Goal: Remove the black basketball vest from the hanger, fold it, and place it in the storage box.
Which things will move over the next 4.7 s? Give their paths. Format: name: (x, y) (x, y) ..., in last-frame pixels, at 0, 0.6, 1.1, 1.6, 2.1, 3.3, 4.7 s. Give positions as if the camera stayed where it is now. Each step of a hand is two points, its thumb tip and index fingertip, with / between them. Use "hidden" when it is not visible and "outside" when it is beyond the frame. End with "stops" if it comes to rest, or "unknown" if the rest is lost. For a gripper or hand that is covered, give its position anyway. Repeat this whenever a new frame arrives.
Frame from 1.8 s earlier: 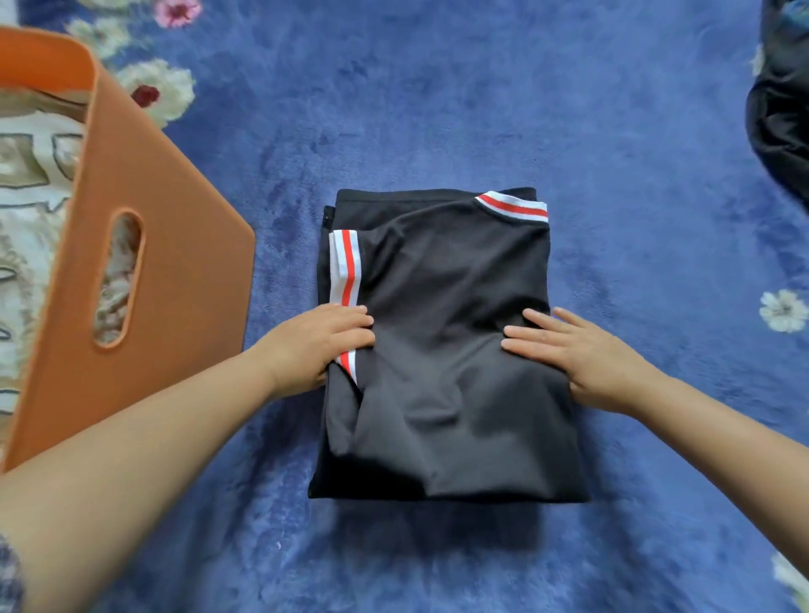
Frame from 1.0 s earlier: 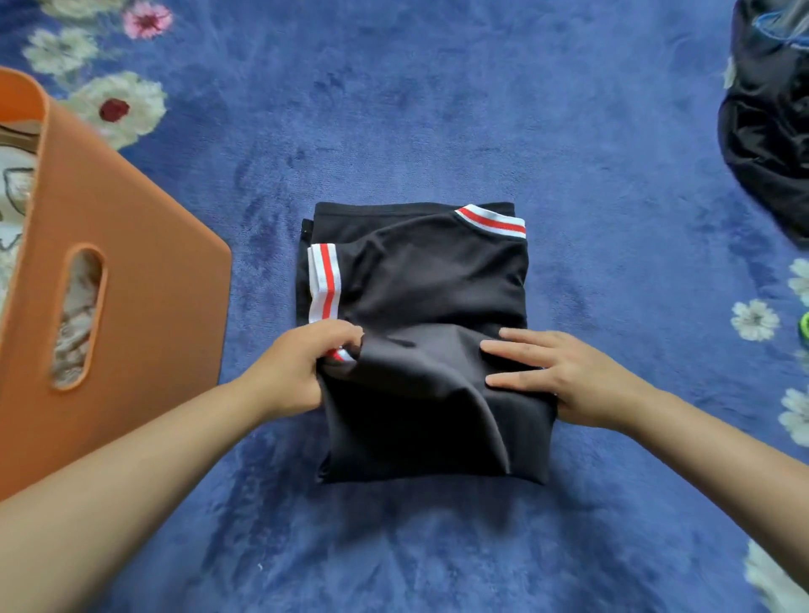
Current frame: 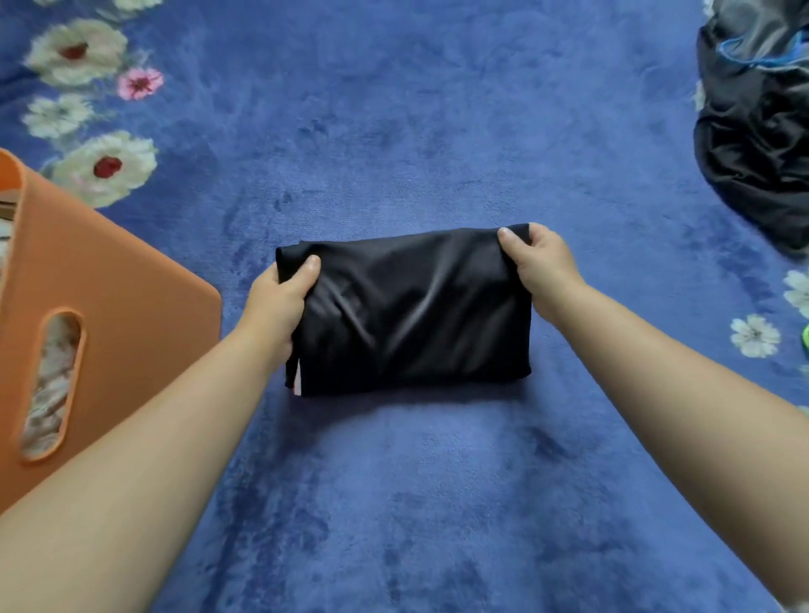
black basketball vest with striped trim: (407, 312) (403, 304) (404, 301) (400, 299) (422, 293) outside outside
left hand: (319, 258)/(327, 260) (311, 228)/(295, 250) (311, 303)/(298, 315) (311, 290)/(289, 305) (332, 265)/(344, 262) outside outside
right hand: (497, 228)/(494, 250) (485, 219)/(499, 228) (506, 296)/(510, 323) (497, 275)/(507, 307) (513, 263)/(505, 264) outside outside/(21, 226)

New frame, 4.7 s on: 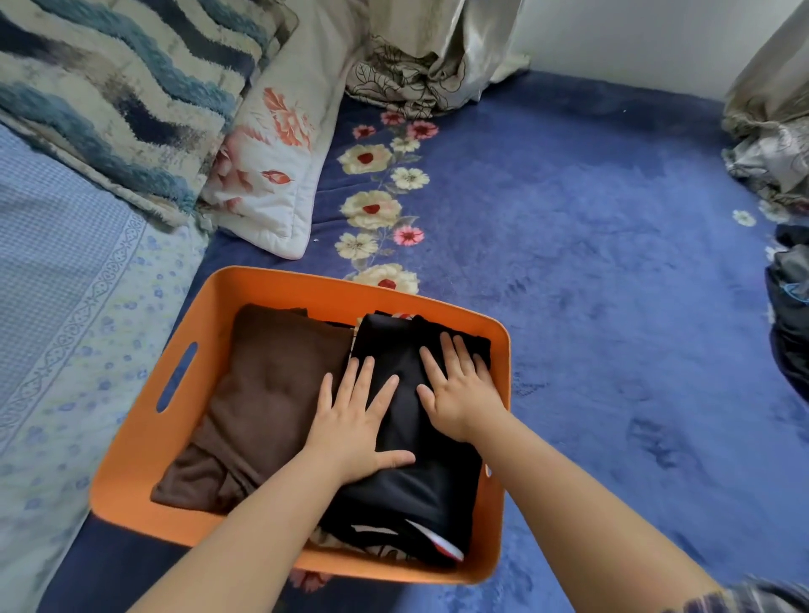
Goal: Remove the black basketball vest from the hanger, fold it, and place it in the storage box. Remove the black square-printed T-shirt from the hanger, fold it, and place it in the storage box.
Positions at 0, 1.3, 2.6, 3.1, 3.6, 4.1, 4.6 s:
black T-shirt with grey square print: (791, 310) (791, 310) (791, 310) (791, 310) (794, 324) outside outside
blue wire hanger: (796, 294) (796, 294) (796, 294) (796, 294) (808, 306) outside outside
left hand: (426, 458)/(393, 365) (437, 521)/(377, 424) outside (776, 439)/(747, 389) (752, 449)/(735, 382) outside/(795, 342) outside
right hand: (417, 380)/(423, 340) (393, 371)/(381, 340) outside outside outside outside outside

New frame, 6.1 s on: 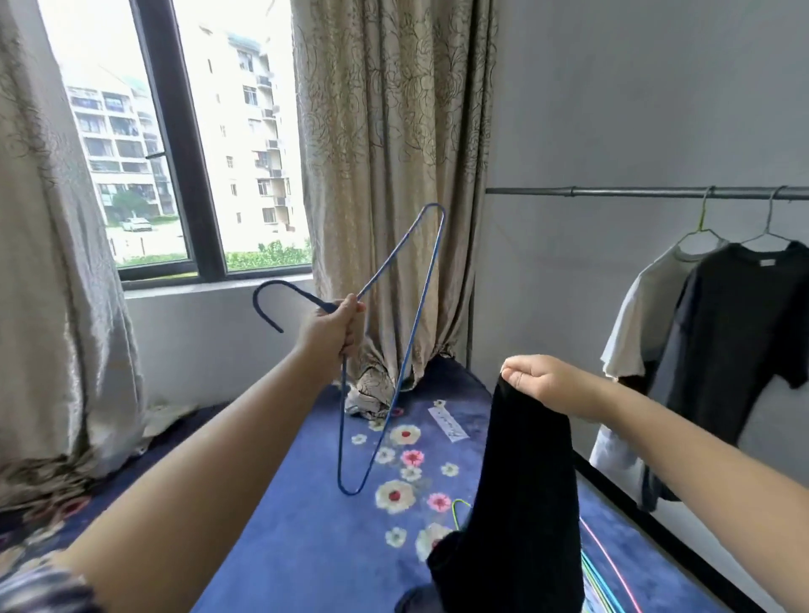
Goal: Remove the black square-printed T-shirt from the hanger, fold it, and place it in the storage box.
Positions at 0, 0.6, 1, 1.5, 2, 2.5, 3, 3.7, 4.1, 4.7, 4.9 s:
black T-shirt with grey square print: (521, 512) outside outside (581, 586) (440, 532) (312, 516) (292, 491) (274, 537) (294, 508) outside outside
blue wire hanger: (379, 341) (462, 515) (524, 518) (458, 577) stops
left hand: (354, 296)/(362, 310) (476, 458)/(483, 463) (515, 470)/(524, 482) outside (407, 439)/(398, 473) (177, 335)/(195, 338) (167, 378)/(192, 354) (130, 373)/(94, 383) (147, 334)/(119, 334) (90, 594)/(103, 584) outside
right hand: (498, 373)/(515, 390) outside (705, 607)/(710, 592) (579, 514)/(579, 513) (534, 410)/(536, 413) (386, 356)/(390, 345) (411, 302)/(403, 302) (426, 294)/(421, 307) (413, 294)/(420, 292) (450, 479)/(446, 472) (496, 481)/(475, 494)

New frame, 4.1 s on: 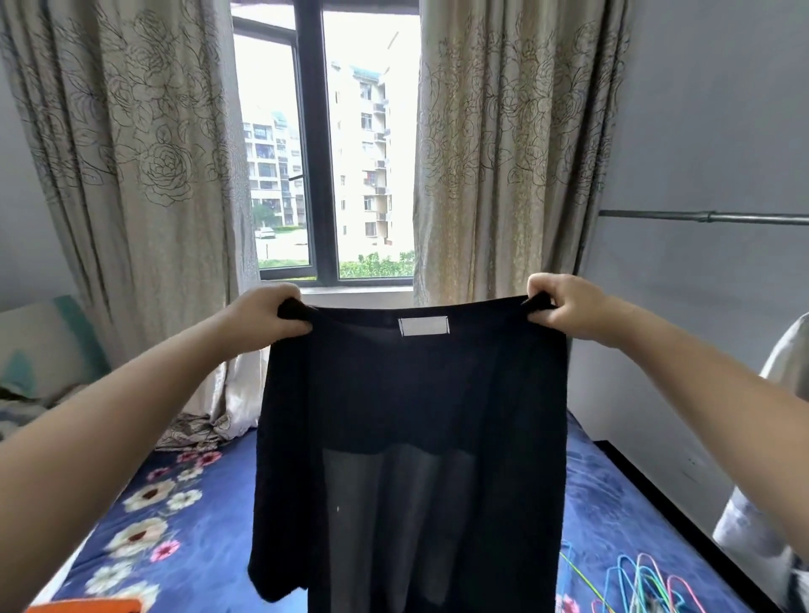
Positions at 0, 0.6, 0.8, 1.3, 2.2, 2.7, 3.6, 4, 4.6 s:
black T-shirt with grey square print: (411, 487) (391, 575) outside outside outside outside outside outside outside
left hand: (309, 325)/(295, 322) (258, 515)/(264, 511) (199, 525)/(233, 531) (253, 549)/(257, 546) (288, 555)/(283, 539) outside outside outside outside
right hand: (528, 315)/(537, 314) (552, 498)/(549, 489) (605, 508)/(581, 515) (470, 503)/(471, 497) (417, 536)/(415, 511) outside outside outside outside

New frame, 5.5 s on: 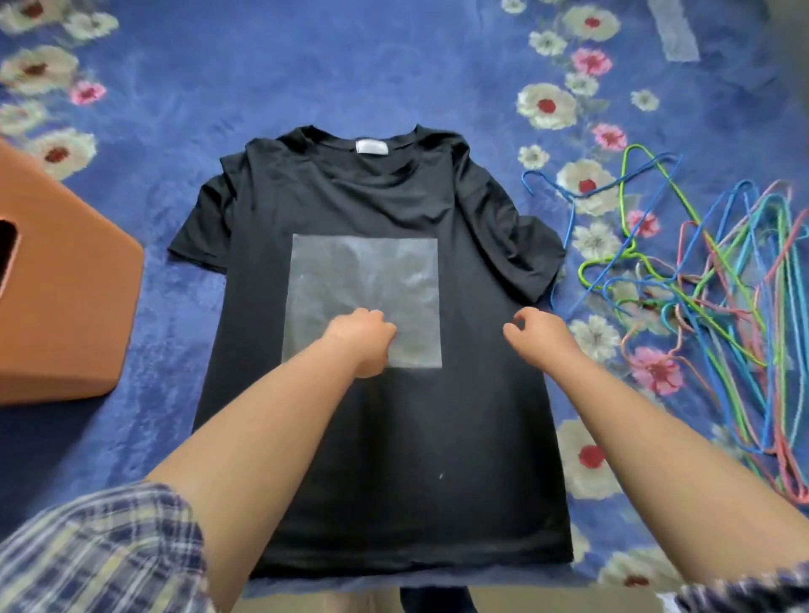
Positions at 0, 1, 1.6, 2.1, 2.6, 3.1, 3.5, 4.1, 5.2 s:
black T-shirt with grey square print: (386, 348) (386, 267) (435, 230) (440, 249) (443, 260) (402, 264) (400, 270) (396, 258) (373, 323)
left hand: (378, 342)/(384, 331) (460, 224)/(441, 223) (507, 140)/(503, 144) (531, 183)/(536, 175) (533, 163)/(529, 168) (547, 281)/(549, 249) (551, 269)/(550, 280) (529, 230)/(522, 234) (388, 236)/(377, 237)
right hand: (510, 324)/(516, 321) (593, 221)/(614, 234) (611, 203)/(610, 221) (578, 239)/(591, 241) (578, 254)/(597, 263) (597, 220)/(609, 234) (640, 213)/(638, 210) (586, 137)/(599, 135) (452, 207)/(470, 184)

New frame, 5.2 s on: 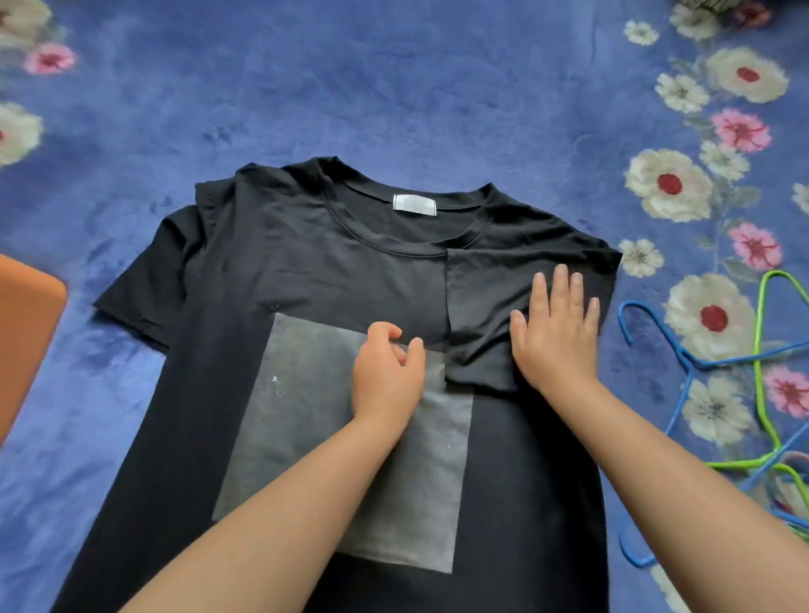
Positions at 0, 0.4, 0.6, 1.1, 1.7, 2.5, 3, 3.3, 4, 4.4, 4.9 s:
black T-shirt with grey square print: (367, 461) (367, 461) (375, 446) (299, 393) (364, 415) (378, 402) (373, 413) (378, 420) (368, 493) stops
left hand: (413, 336)/(398, 329) (166, 307)/(124, 299) (162, 298)/(146, 321) outside (197, 250)/(204, 235) (225, 201)/(229, 208) (237, 256)/(225, 226) (265, 365)/(252, 323) (297, 452)/(307, 399) outside outside
right hand: (514, 306)/(544, 274) (338, 345)/(359, 324) (291, 356)/(314, 337) (288, 350)/(309, 323) (398, 293)/(395, 301) (326, 336)/(319, 316) (325, 307)/(364, 293) (362, 237)/(361, 242) (401, 428)/(397, 414) outside outside

